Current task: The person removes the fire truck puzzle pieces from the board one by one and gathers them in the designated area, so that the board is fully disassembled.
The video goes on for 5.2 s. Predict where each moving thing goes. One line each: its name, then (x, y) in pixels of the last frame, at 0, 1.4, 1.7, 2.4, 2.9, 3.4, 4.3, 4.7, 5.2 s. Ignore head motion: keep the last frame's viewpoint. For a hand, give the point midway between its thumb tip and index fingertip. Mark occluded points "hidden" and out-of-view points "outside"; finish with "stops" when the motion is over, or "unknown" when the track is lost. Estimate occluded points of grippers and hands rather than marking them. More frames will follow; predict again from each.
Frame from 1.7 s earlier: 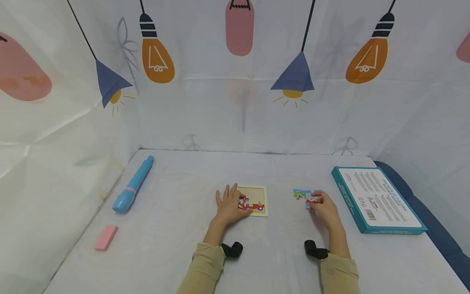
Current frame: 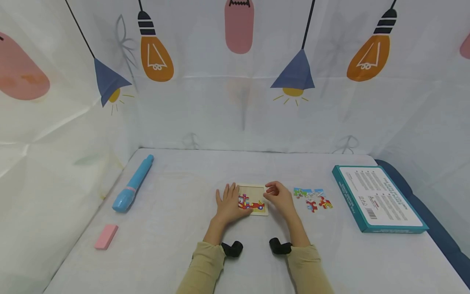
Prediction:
red and white puzzle piece with fire truck cab: (243, 199) (244, 198) (254, 192) (286, 197) (295, 201) (300, 203) stops
right hand: (267, 192) (245, 197) (256, 193) (290, 198) (301, 203) (304, 204) (284, 197) (274, 198) (262, 204)

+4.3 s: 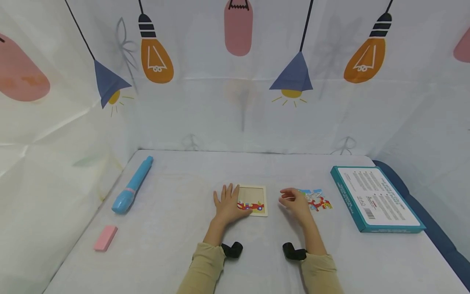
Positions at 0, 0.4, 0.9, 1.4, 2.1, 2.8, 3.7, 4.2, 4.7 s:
corner puzzle piece with fire truck rear wheel: (259, 208) (259, 208) (259, 208) (260, 208) (268, 205) (305, 207) (325, 213) (329, 217) hidden
right hand: (283, 198) (273, 198) (262, 205) (259, 210) (268, 204) (308, 210) (330, 214) (335, 218) (321, 206)

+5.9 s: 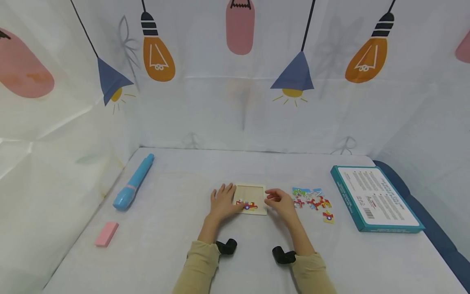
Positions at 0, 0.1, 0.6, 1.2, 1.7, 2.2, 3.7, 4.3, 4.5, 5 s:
edge puzzle piece with fire truck front wheel: (250, 206) (250, 206) (249, 205) (249, 205) (278, 199) (299, 202) hidden (313, 215) stops
right hand: (267, 199) (262, 199) (252, 209) (253, 208) (282, 201) (304, 205) (301, 201) (278, 198) (271, 199) (251, 203)

